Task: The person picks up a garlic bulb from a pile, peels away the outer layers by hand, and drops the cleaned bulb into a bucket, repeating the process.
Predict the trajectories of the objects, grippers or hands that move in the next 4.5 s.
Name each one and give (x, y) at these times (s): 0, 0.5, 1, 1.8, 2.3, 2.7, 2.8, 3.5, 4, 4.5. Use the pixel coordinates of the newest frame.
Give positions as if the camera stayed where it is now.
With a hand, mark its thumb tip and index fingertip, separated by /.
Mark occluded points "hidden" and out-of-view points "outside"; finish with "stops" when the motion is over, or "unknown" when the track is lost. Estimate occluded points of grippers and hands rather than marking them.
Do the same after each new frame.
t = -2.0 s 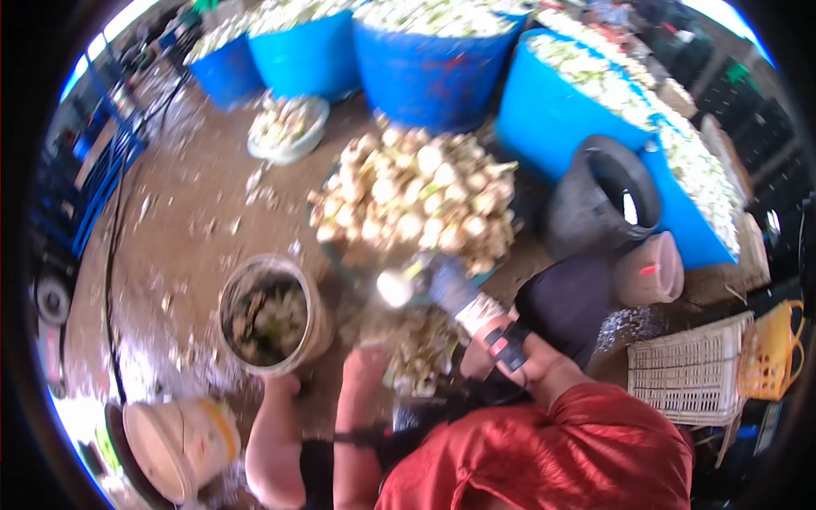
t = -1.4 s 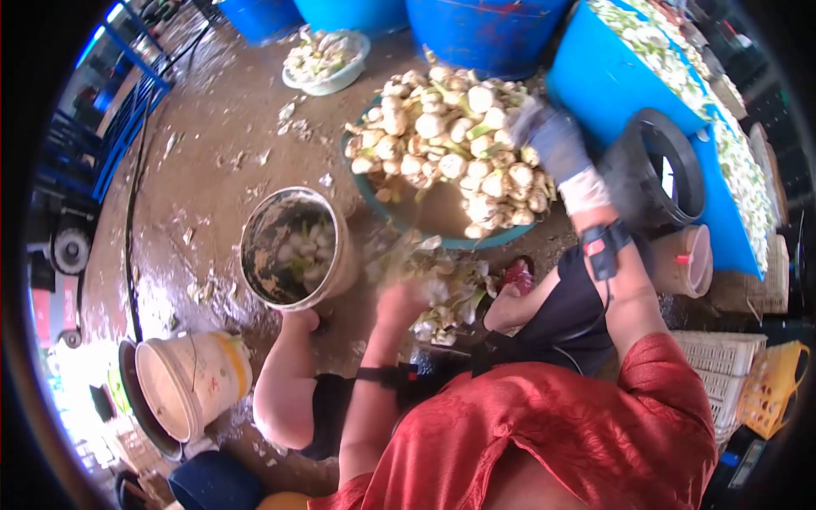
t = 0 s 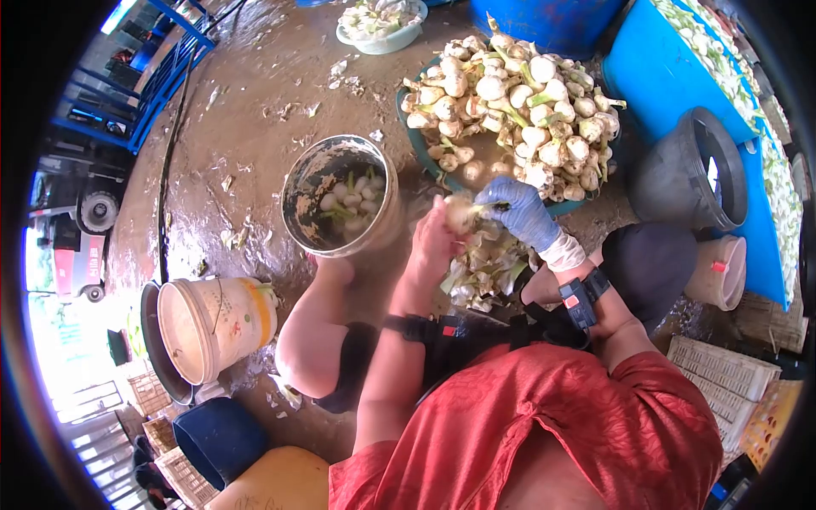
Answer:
garlic bulb: (459, 213) (451, 219) (445, 219) (447, 223) (440, 224) (440, 222) (443, 221) (456, 226) stops
small peeling knife: hidden hidden hidden hidden hidden hidden hidden (480, 224) (495, 208) (488, 225)
left hand: (442, 203)/(461, 209) (475, 234)/(438, 209) (440, 220)/(439, 210) (429, 216)/(441, 214) (449, 217)/(440, 210) (450, 221)/(437, 210) (465, 229)/(438, 207) (472, 243)/(446, 205) (467, 244)/(460, 216) (468, 241)/(445, 219)
right hand: (486, 207)/(483, 194) (462, 197)/(461, 208) (463, 209)/(458, 208) (463, 217)/(461, 214) (465, 226)/(462, 214) (470, 218)/(465, 207) (466, 210)/(467, 204) (476, 227)/(470, 210) (490, 211)/(489, 209) (480, 223)/(478, 218)

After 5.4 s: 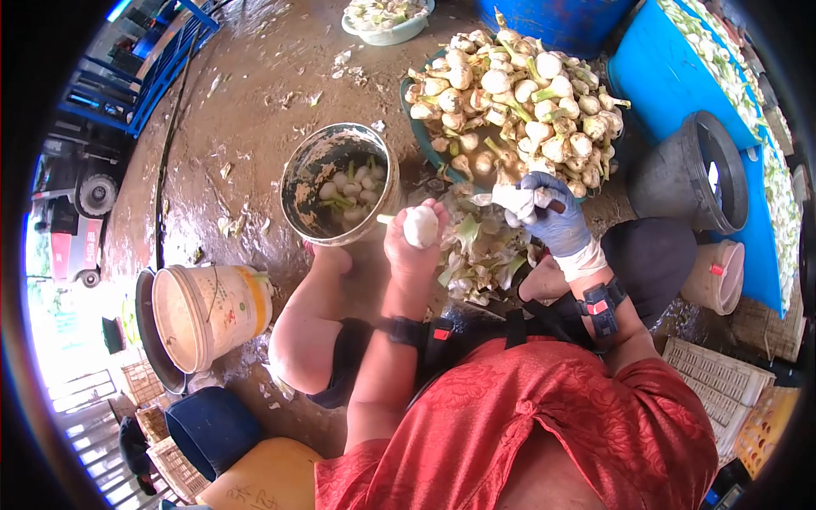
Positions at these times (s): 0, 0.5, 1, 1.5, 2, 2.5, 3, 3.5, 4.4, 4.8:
garlic bulb: hidden hidden hidden hidden hidden (464, 165) (466, 190) (470, 197) (466, 199) (480, 212)
left hand: (402, 212)/(419, 205) (484, 247)/(491, 254) (471, 221)/(481, 232) (473, 221)/(481, 232) (461, 214)/(471, 223) (447, 195)/(437, 190) (485, 207)/(455, 177) (481, 211)/(466, 180) (481, 197)/(467, 188) (465, 204)/(487, 199)
right hand: (527, 201)/(522, 195) (487, 245)/(471, 227) (655, 76)/(653, 74) (471, 168)/(475, 156) (480, 173)/(481, 166) (482, 143)/(471, 145) (473, 163)/(474, 172) (491, 181)/(486, 182) (495, 196)/(493, 189) (505, 198)/(502, 193)

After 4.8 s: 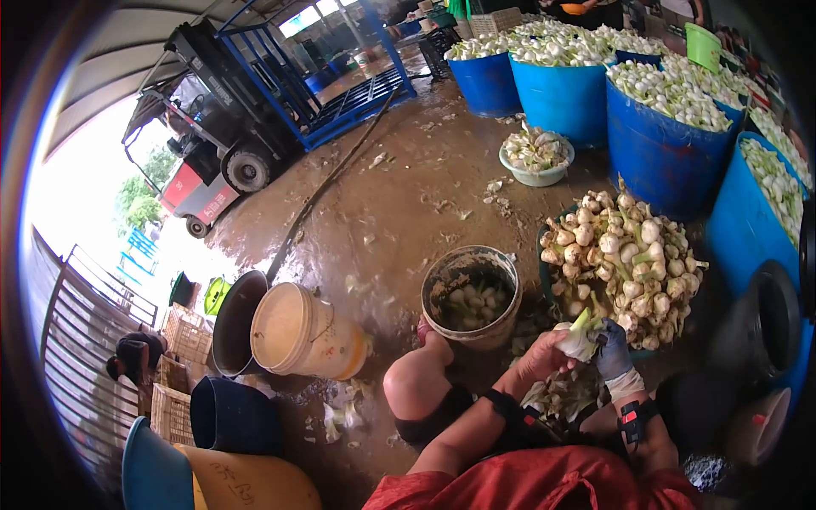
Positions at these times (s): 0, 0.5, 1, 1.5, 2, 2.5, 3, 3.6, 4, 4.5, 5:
garlic bulb: (573, 340) (550, 328) (558, 334) (563, 346) (564, 348) (541, 340) (536, 343) (537, 342) (547, 348) (558, 341) (752, 196)
left hand: (564, 330)/(580, 332) (559, 331)/(556, 318) (563, 347)/(557, 321) (565, 357)/(566, 330) (564, 357)/(570, 337) (545, 330)/(547, 325) (520, 330)/(535, 325) (531, 323)/(552, 319) (543, 332)/(558, 328) (566, 341)/(566, 330) (552, 330)/(557, 330)
right hand: (592, 335)/(591, 330) (595, 329)/(591, 323) (573, 341)/(578, 323) (584, 333)/(585, 332) (585, 338)/(588, 337) (586, 332)/(587, 335) (566, 370)/(568, 354) (558, 392)/(560, 389) (567, 352)/(568, 341) (557, 361)/(560, 348) (777, 219)/(762, 188)

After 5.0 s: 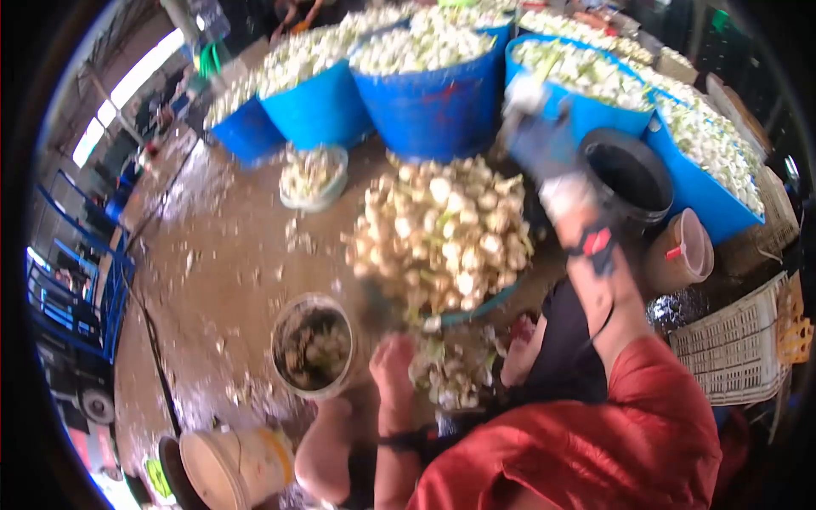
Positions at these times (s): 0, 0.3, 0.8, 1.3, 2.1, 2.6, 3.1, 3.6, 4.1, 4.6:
garlic bulb: hidden hidden hidden (390, 331) (392, 347) (395, 347) (393, 344) (392, 343) (393, 352) (403, 354)
left hand: (393, 342)/(399, 338) (405, 341)/(410, 339) (399, 345)/(405, 342) (384, 339)/(382, 329) (399, 356)/(383, 347) (400, 358)/(389, 350) (372, 347)/(388, 339) (361, 344)/(390, 344) (398, 361)/(386, 343) (410, 360)/(395, 343)
right hand: (568, 98)/(534, 80) (434, 241)/(437, 251) (421, 287)/(422, 282) (383, 298)/(380, 303) (387, 327)/(391, 328) (399, 329)/(399, 326) (401, 340)/(398, 331) (402, 330)/(397, 335) (418, 345)/(411, 330) (412, 340)/(412, 334)

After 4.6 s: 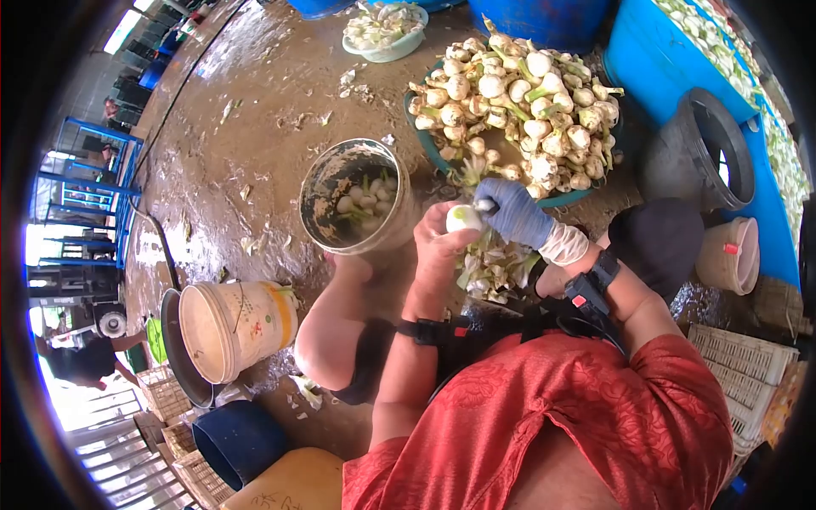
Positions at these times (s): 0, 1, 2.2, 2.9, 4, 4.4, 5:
garlic bulb: (463, 221) (326, 204) hidden hidden hidden hidden hidden
left hand: (472, 229)/(457, 205) (323, 223)/(356, 199) (466, 218)/(449, 207) (432, 206)/(451, 197) (466, 222)/(446, 198) (470, 225)/(458, 207) (439, 208)/(442, 202)
right hand: (478, 207)/(479, 200) (477, 208)/(476, 191) (451, 192)/(456, 200) (467, 210)/(461, 194) (473, 213)/(466, 192) (479, 207)/(479, 202) (481, 193)/(476, 207)

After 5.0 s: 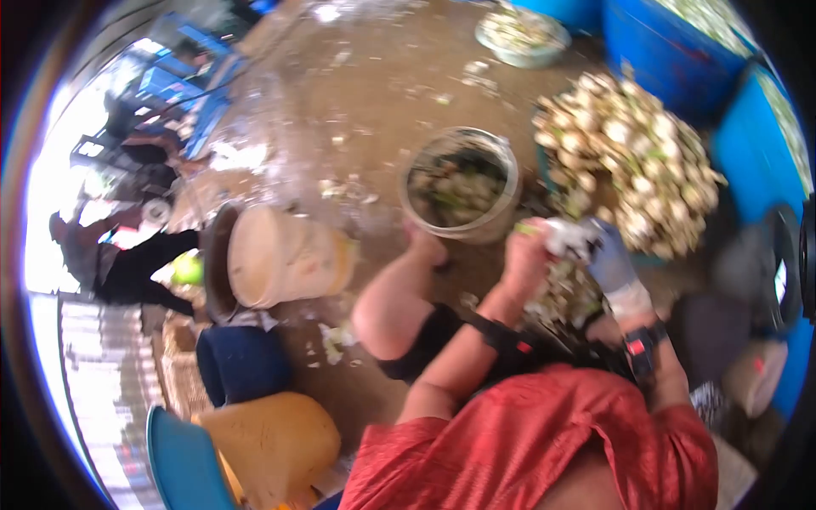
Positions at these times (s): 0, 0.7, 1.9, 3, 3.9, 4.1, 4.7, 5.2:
garlic bulb: (551, 236) (547, 239) (537, 245) (528, 240) (537, 251) (532, 245) (531, 247) (483, 186)
garlic bulb: (603, 214) (603, 214) (603, 214) (603, 214) (603, 214) (603, 214) (603, 214) (584, 213)
small peeling knife: (584, 243) (581, 241) hidden hidden (572, 257) hidden hidden hidden
left hand: (548, 227)/(551, 223) (532, 231)/(540, 225) (519, 216)/(533, 231) (510, 213)/(522, 227) (524, 216)/(550, 232) (516, 215)/(531, 229) (514, 225)/(524, 231) (450, 188)/(484, 175)
right hand: (591, 230)/(582, 240) (567, 250)/(568, 222) (561, 280)/(568, 273) (556, 260)/(562, 249) (554, 258)/(560, 252) (544, 295)/(549, 289) (573, 202)/(580, 206) (580, 215)/(578, 215)

